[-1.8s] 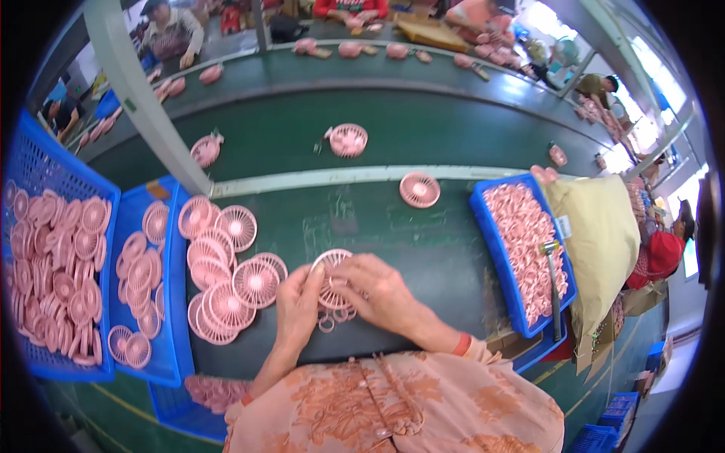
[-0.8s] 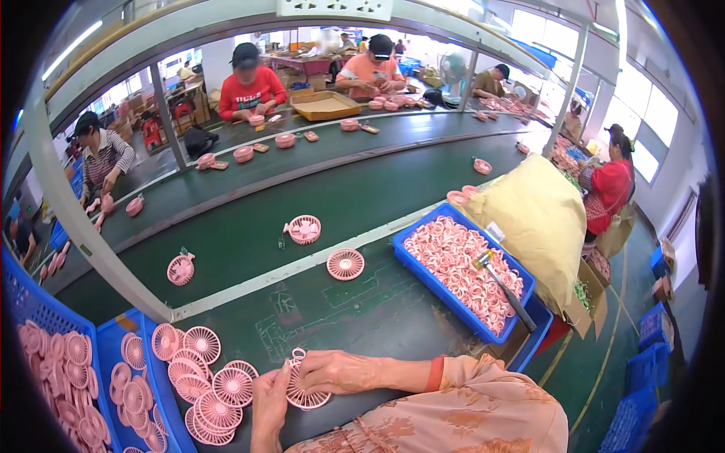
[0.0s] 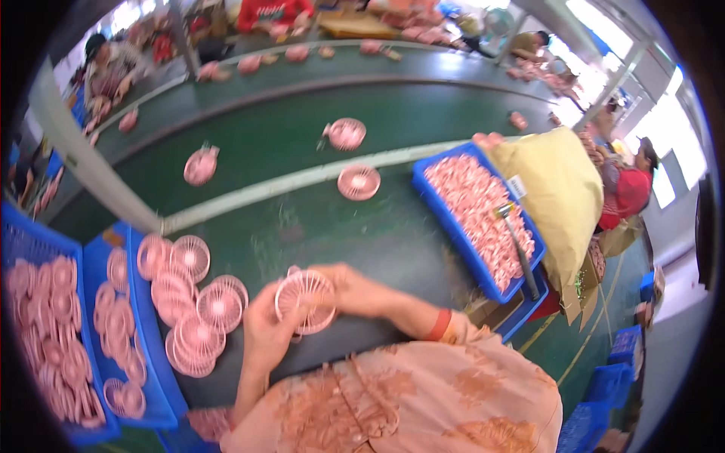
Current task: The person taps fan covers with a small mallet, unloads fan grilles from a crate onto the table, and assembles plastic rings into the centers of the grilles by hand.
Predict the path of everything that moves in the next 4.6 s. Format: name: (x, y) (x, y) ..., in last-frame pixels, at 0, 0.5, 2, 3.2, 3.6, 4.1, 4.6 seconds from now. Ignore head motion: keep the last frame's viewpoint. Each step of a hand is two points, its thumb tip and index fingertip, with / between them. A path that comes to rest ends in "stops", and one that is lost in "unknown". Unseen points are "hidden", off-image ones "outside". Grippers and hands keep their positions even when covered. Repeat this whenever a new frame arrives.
pink round fan grille: (306, 301) (328, 194) (325, 202) stops
pink round fan grille: (219, 307) (219, 307) (223, 302) (268, 296) (274, 297) stops
small pink plastic ring: hidden hidden (312, 270) (291, 294) (277, 296) (281, 294) hidden
left hand: (307, 305)/(299, 281) (457, 344)/(455, 294) (242, 316)/(211, 287) (247, 298)/(259, 290) (264, 301)/(269, 291) stops
right hand: (303, 298)/(294, 289) (330, 205)/(319, 192) (316, 272)/(319, 269) (295, 302)/(284, 287) (280, 303)/(274, 288) (283, 300)/(279, 286) (286, 301)/(277, 289)

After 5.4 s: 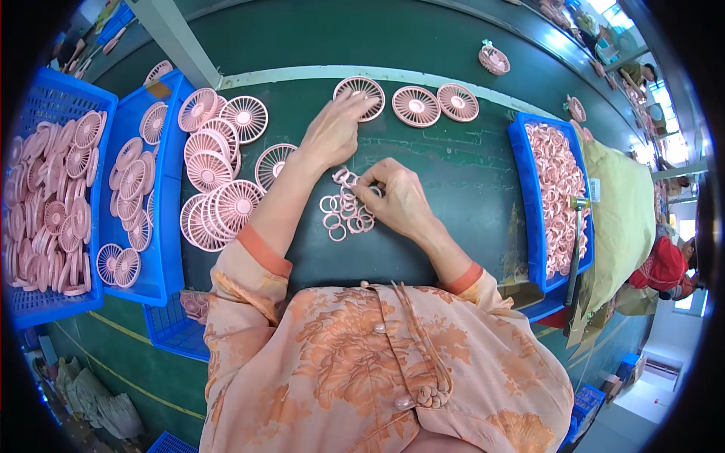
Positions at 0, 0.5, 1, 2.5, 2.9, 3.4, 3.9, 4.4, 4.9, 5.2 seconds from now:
pink round fan grille: (281, 170) (292, 165) (332, 171) (343, 211) (378, 214) (388, 220) (482, 143) (492, 141) stops
pink round fan grille: (241, 206) (241, 206) (241, 206) (241, 206) (241, 206) (241, 206) (241, 206) (246, 205) (286, 189) (323, 184)
small pink plastic ring: (352, 181) (372, 172) (364, 172) hidden hidden hidden hidden hidden hidden hidden
small pink plastic ring: hidden hidden hidden hidden hidden hidden (401, 201) (398, 199) (397, 191) (387, 192)
left hand: (351, 121)/(369, 101) (302, 187)/(297, 127) (289, 154)/(324, 156) (313, 176)/(323, 188) (364, 217)/(369, 191) (383, 226)/(384, 201) (334, 191)/(318, 147) (246, 233)/(241, 181) (318, 231)/(276, 153) (337, 200)/(313, 161)
right hand: (357, 188)/(365, 183) (385, 169)/(374, 163) (367, 180)/(360, 157) (341, 224)/(346, 216) (368, 229)/(361, 195) (379, 216)/(368, 206) (474, 150)/(476, 135) (407, 209)/(405, 200) (401, 187)/(393, 183) (382, 192)/(375, 186)

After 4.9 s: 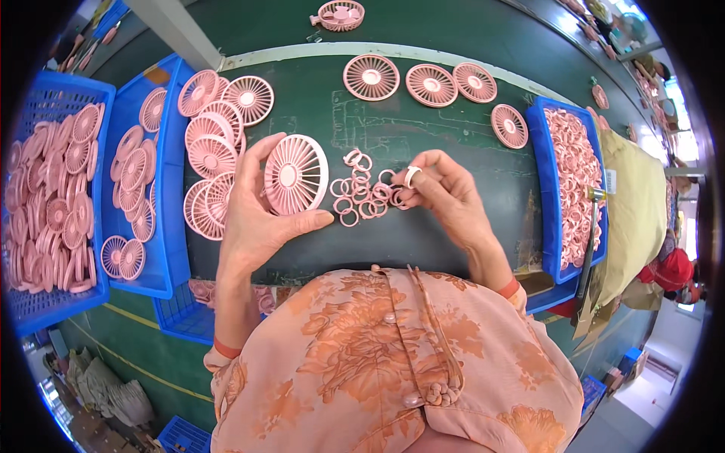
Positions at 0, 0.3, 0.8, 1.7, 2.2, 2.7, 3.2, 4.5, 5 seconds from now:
pink round fan grille: (293, 176) (333, 169) (355, 166) (367, 179) (399, 175) (472, 148) stops
pink round fan grille: (230, 202) (230, 202) (230, 202) (230, 202) (230, 202) (272, 193) (279, 191) (349, 172) (360, 183)
small pink plastic ring: (412, 177) (402, 178) (369, 168) hidden hidden hidden hidden hidden hidden
small pink plastic ring: hidden hidden hidden hidden hidden (387, 178) (400, 161) (363, 174) (362, 184)
left hand: (328, 219)/(282, 136) (348, 186)/(322, 144) (332, 162)/(345, 158) (354, 182)/(357, 166) (394, 170)/(392, 158) (283, 213)/(274, 158) (290, 231)/(267, 155) (328, 159)/(338, 151) (343, 168)/(357, 166)
right hand: (416, 171)/(407, 167) (396, 177)/(389, 170) (370, 180)/(367, 153) (369, 188)/(367, 172) (405, 171)/(399, 160) (456, 163)/(454, 143) (405, 172)/(405, 168) (364, 186)/(362, 161) (367, 192)/(365, 175)

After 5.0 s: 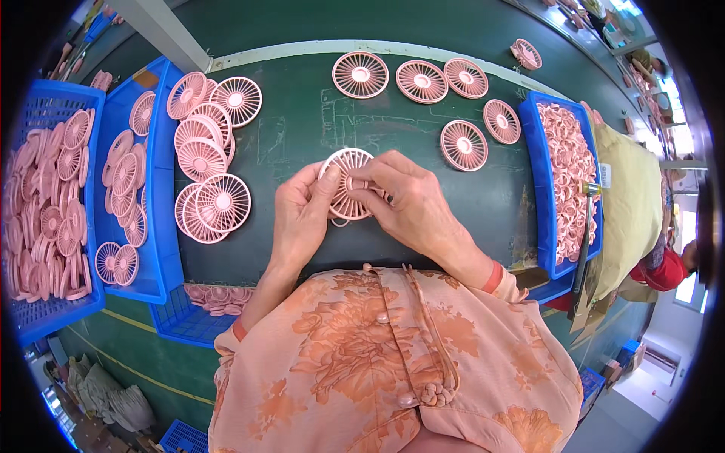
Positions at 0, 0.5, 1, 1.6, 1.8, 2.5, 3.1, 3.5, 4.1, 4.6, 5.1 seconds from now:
pink round fan grille: (463, 145) (463, 145) (463, 145) (459, 123) stops
pink round fan grille: (350, 183) (359, 206) (411, 198) (506, 162) stops
pink round fan grille: (236, 101) (236, 101) (236, 101) (236, 101) (236, 101) (236, 101) (262, 84) (318, 153) (335, 157) (346, 161) (351, 171)
small pink plastic ring: hidden hidden hidden hidden hidden hidden (381, 158) (374, 158) (340, 158) (352, 161) hidden
left hand: (333, 168)/(348, 165) (334, 175)/(347, 182) (404, 200)/(405, 170) (447, 183)/(462, 148) (436, 177)/(446, 141) (240, 143)/(224, 116) (264, 99)/(251, 76) (304, 152)/(310, 142) (322, 166)/(328, 150) (341, 174)/(338, 154) (340, 178)/(344, 161)
right hand: (358, 192)/(356, 174) (359, 215)/(356, 206) (405, 207)/(403, 174) (487, 176)/(505, 158) (468, 172)/(480, 156) (353, 166)/(355, 161) (380, 154)/(372, 147) (373, 156)/(364, 140) (341, 167)/(340, 146) (351, 170)/(354, 154) (356, 176)/(356, 157)

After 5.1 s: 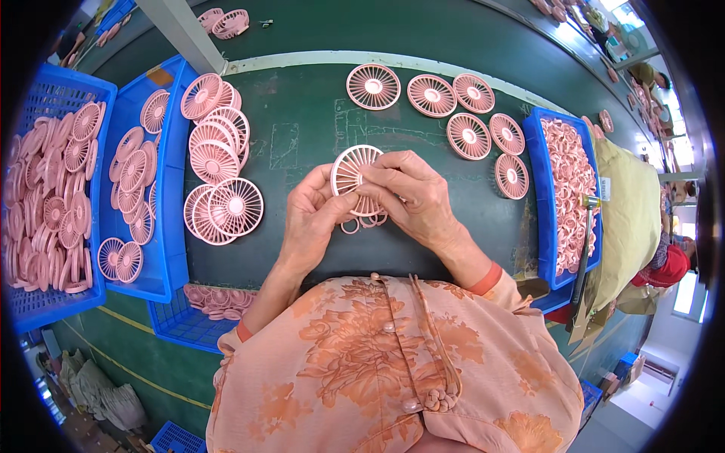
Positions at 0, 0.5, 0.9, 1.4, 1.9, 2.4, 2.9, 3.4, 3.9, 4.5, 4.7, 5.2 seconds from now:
pink round fan grille: (361, 180) (369, 172) (367, 160) (362, 155) (364, 160) (363, 166) (326, 86) (315, 79) stops
pink round fan grille: (202, 96) (202, 96) (202, 96) (202, 96) (202, 96) (202, 96) (202, 96) (202, 96) (232, 76) (360, 155) (366, 158) (367, 185)
small pink plastic ring: hidden hidden hidden hidden hidden hidden (377, 168) (404, 161) (389, 155) (371, 156) (370, 160) hidden
left hand: (352, 187)/(355, 170) (361, 166)/(362, 158) (361, 161)/(360, 146) (354, 152)/(359, 144) (346, 146)/(362, 144) (362, 152)/(366, 144) (328, 97)/(328, 81) (273, 82)/(251, 61) (233, 77)/(231, 75) (328, 147)/(343, 146) (337, 148)/(352, 146) (351, 155)/(362, 165)
right hand: (367, 185)/(367, 167) (372, 164)/(362, 151) (371, 153)/(367, 152) (368, 157)/(374, 127) (369, 170)/(367, 149) (372, 177)/(366, 155) (386, 180)/(383, 170) (401, 176)/(404, 173) (390, 165)/(383, 140) (372, 166)/(374, 140) (370, 169)/(370, 149) (370, 199)/(367, 184)

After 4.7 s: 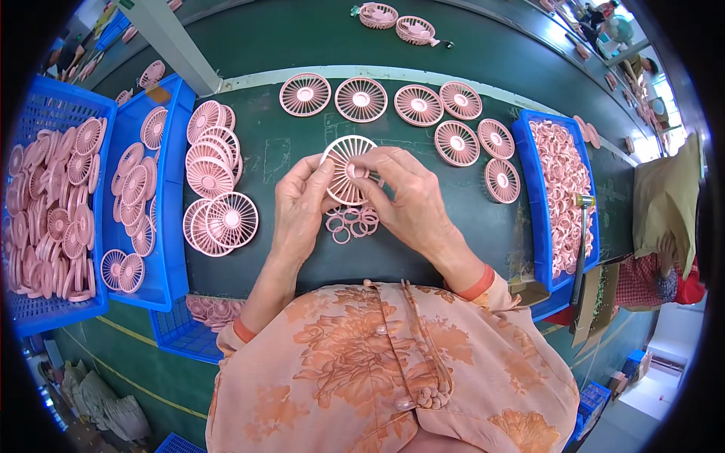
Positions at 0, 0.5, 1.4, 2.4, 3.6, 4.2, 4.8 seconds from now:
pink round fan grille: (352, 170) (355, 196) (401, 146) stops
pink round fan grille: (211, 178) (211, 178) (211, 178) (318, 184) (338, 193) (306, 154) (339, 149)
small pink plastic ring: hidden hidden (370, 211) (347, 182) hidden hidden hidden
small pink plastic ring: hidden hidden hidden hidden hidden (388, 214) (369, 200)
left hand: (325, 161)/(340, 159) (339, 167)/(351, 177) (324, 154)/(327, 124) (295, 168)/(316, 167) (323, 192)/(332, 175) (316, 154)/(304, 144) (305, 166)/(296, 127)
right hand: (357, 180)/(356, 160) (359, 209)/(354, 194) (375, 212)/(376, 200) (350, 198)/(345, 174) (341, 201)/(339, 185) (374, 186)/(370, 176) (373, 206)/(375, 201)

